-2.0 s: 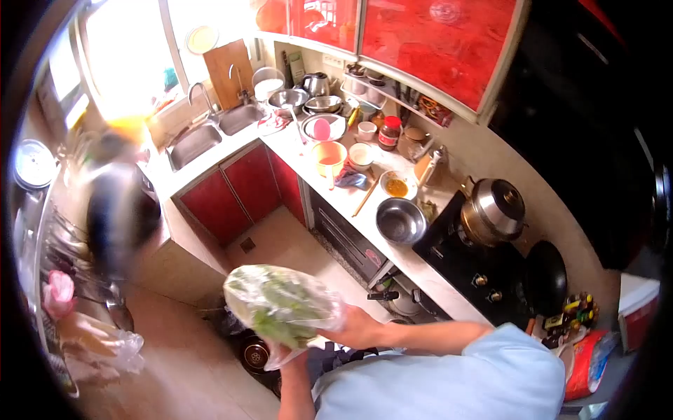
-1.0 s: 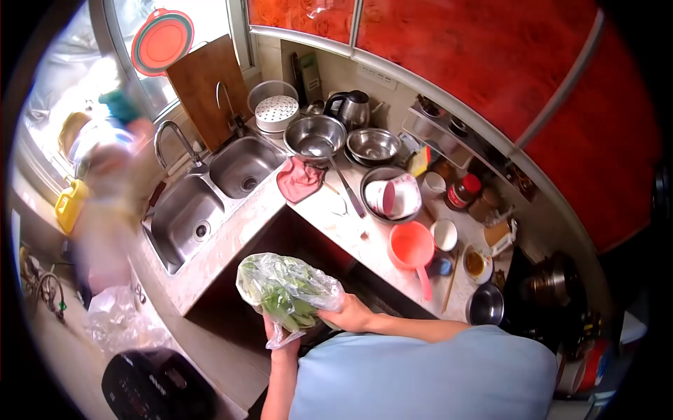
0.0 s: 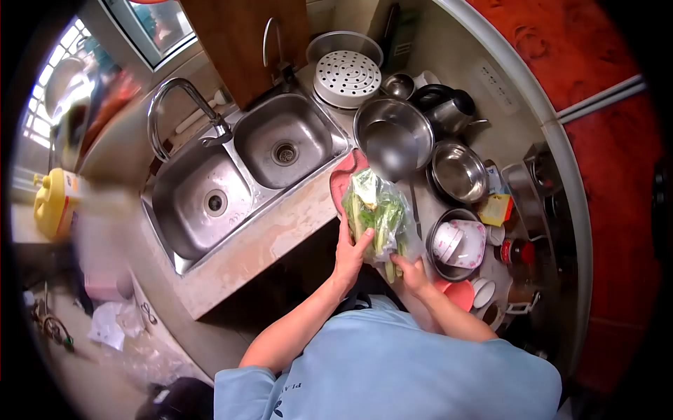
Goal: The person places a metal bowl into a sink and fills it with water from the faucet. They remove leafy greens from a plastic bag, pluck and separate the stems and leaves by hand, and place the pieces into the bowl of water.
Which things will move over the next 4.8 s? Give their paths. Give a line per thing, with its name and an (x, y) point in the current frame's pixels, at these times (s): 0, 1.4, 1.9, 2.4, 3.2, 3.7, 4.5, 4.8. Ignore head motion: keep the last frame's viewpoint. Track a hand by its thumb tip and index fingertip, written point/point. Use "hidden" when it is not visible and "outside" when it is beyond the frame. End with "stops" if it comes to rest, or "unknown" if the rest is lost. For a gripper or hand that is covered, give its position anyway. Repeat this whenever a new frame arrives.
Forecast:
plastic bag of leafy greens: (376, 218) (327, 204) stops
large steel bowl: (392, 136) (392, 136) (392, 136) (393, 136) (249, 176) (141, 220) (206, 201) (216, 198)
metal spatula: (410, 194) (404, 173) (415, 169) (440, 194) (464, 173) (463, 170) (463, 170) (460, 185)
left hand: (371, 229)/(351, 207) (298, 216)/(289, 212) (276, 210)/(269, 203) (371, 137)/(365, 139) (213, 215)/(208, 205) (140, 244)/(140, 247) (195, 221)/(196, 224) (209, 217)/(213, 221)
right hand: (393, 255)/(390, 245) (399, 196)/(409, 190) (417, 183)/(417, 188) (438, 194)/(431, 194) (464, 178)/(466, 181) (460, 184)/(462, 178) (457, 182)/(464, 171) (411, 179)/(413, 170)

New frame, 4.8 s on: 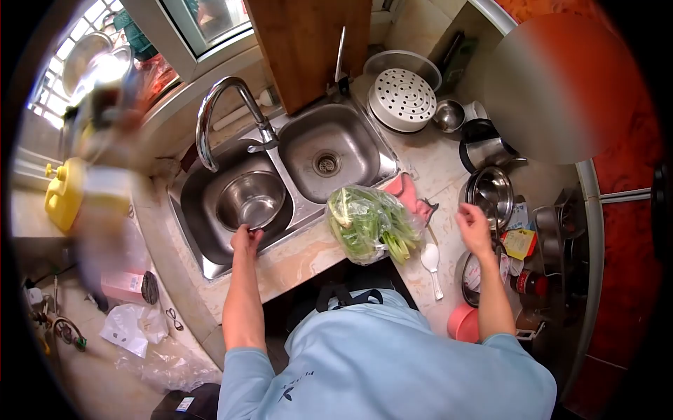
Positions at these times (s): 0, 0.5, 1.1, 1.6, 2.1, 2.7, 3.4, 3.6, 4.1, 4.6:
leafy green stalk bunch: hidden hidden (376, 227) (379, 236) (280, 251) (273, 284) (275, 290) (262, 285) (262, 281) (269, 281)
left hand: (245, 223)/(248, 227) (294, 225)/(295, 229) (360, 254)/(355, 254) (379, 251)/(375, 223) (284, 251)/(281, 245) (268, 265)/(264, 257) (245, 267)/(264, 257) (232, 271)/(248, 257) (249, 279)/(246, 263) (260, 273)/(251, 256)
right hand: (459, 215)/(461, 206) (381, 251)/(384, 245) (389, 242)/(390, 241) (392, 244)/(390, 227) (297, 239)/(301, 237) (249, 247)/(251, 252) (252, 244)/(255, 252) (271, 243)/(278, 244) (258, 260)/(258, 255) (251, 267)/(258, 262)

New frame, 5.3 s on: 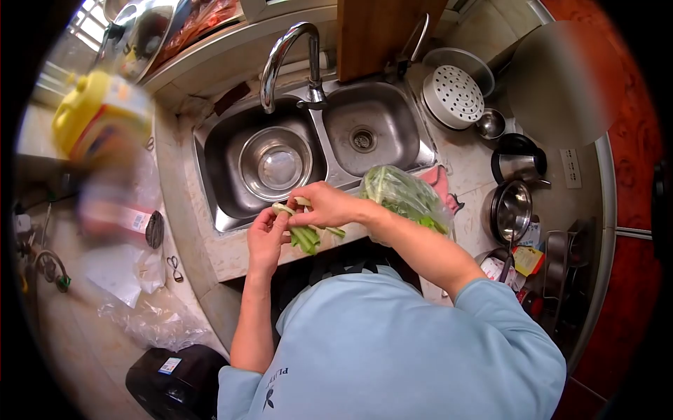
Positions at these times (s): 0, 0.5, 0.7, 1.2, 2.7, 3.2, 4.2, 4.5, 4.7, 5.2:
leafy green stalk bunch: (301, 232) (289, 251) (288, 256) (277, 250) (291, 234) (296, 217) (308, 181) (272, 185) (279, 162) (279, 162)
left hand: (282, 212)/(286, 209) (290, 233)/(300, 241) (289, 235)/(302, 247) (284, 236)/(292, 246) (271, 199)/(276, 202) (276, 221)/(273, 220) (249, 208)/(263, 208) (248, 176)/(259, 172) (250, 175)/(244, 174) (257, 182)/(251, 183)
right hand: (292, 222)/(295, 211) (314, 224)/(318, 225) (315, 223)/(323, 226) (305, 225)/(321, 234) (273, 220)/(288, 208) (290, 219)/(301, 221) (285, 183)/(290, 181) (281, 152)/(291, 143) (293, 116)/(297, 96) (284, 127)/(289, 118)

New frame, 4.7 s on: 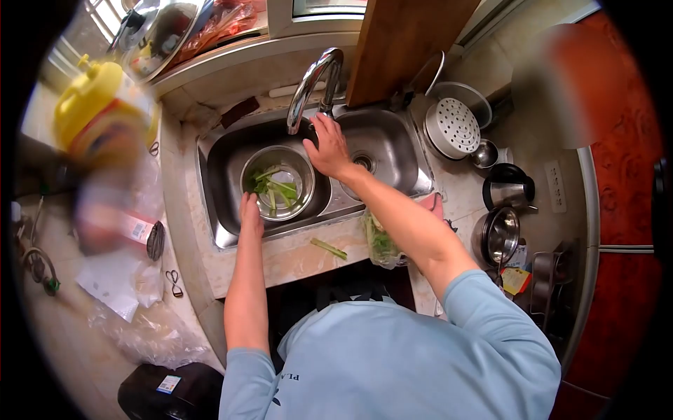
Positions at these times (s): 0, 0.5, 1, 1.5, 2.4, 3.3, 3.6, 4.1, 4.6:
plastic bag of leafy greens: (386, 239) (386, 239) (386, 239) (412, 230) (412, 231) (403, 228) (409, 229) stops
leafy green stalk bunch: hidden hidden hidden hidden hidden (401, 231) (398, 227) (330, 227) (280, 255)
left hand: (254, 192)/(246, 190) (259, 200)/(253, 200) (285, 160)/(299, 165) (419, 243)/(417, 220) (374, 216)/(376, 206) (362, 208)/(364, 205) (362, 201)/(359, 185) (333, 231)/(330, 214) (268, 240)/(282, 223)
right hand: (309, 139)/(315, 119) (298, 149)/(303, 139) (285, 172)/(287, 162) (429, 186)/(434, 185) (394, 241)/(389, 242) (420, 240)/(418, 228) (422, 228)/(420, 211) (365, 223)/(359, 212) (308, 243)/(307, 237)

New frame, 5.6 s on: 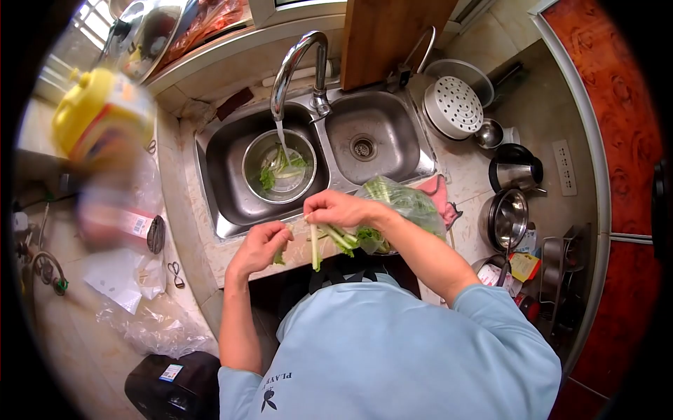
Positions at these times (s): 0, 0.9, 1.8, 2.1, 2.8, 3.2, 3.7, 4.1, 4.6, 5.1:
leafy green stalk bunch: (331, 237) (336, 240) (311, 229) (316, 246) (280, 235) (278, 201) (275, 184) (274, 182) (283, 172) (283, 172)
left hand: (289, 232)/(289, 241) (300, 235)/(302, 237) (305, 233)/(303, 217) (317, 250)/(315, 240) (275, 224)/(282, 210) (277, 189)/(282, 181) (267, 178)/(275, 164) (266, 181)/(269, 157) (264, 180)/(256, 181) (374, 221)/(379, 209)
right hand: (308, 222)/(311, 226) (313, 220)/(303, 224) (320, 220)/(321, 226) (326, 243)/(324, 247) (315, 220)/(321, 223) (321, 227)/(326, 215) (333, 225)/(335, 217) (334, 233)/(334, 225) (363, 231)/(365, 232) (419, 220)/(416, 208)

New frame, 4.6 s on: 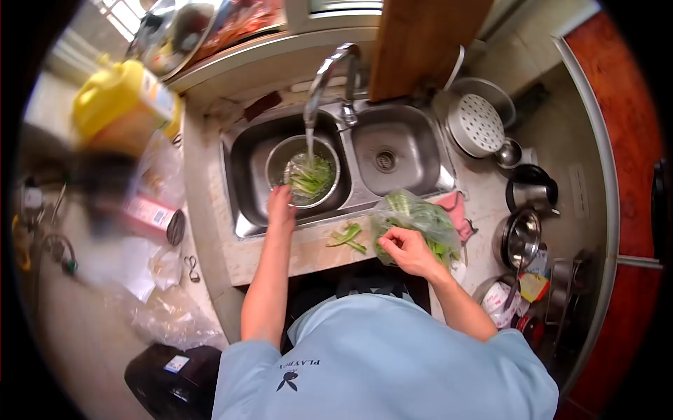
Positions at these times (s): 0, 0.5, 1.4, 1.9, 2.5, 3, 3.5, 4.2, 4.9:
plastic bag of leafy greens: (416, 228) (422, 232) (427, 239) (429, 237) (425, 229) stops
leafy green stalk bunch: hidden hidden (430, 227) (406, 221) (372, 235) (349, 257) (337, 253) (339, 257) (330, 247)
left hand: (289, 184)/(280, 184) (395, 233)/(401, 221) (415, 229)/(429, 216) (386, 196)/(392, 184) (373, 228)/(370, 204) (358, 264)/(354, 255) (348, 262)/(343, 270) (343, 266)/(334, 258) (332, 247)/(330, 246)
right hand: (384, 241)/(385, 242) (437, 235)/(434, 222) (436, 217)/(433, 205) (441, 214)/(432, 228) (378, 221)/(374, 207) (363, 259)/(365, 257) (346, 248)/(348, 263) (348, 263)/(345, 264) (342, 241)/(341, 247)

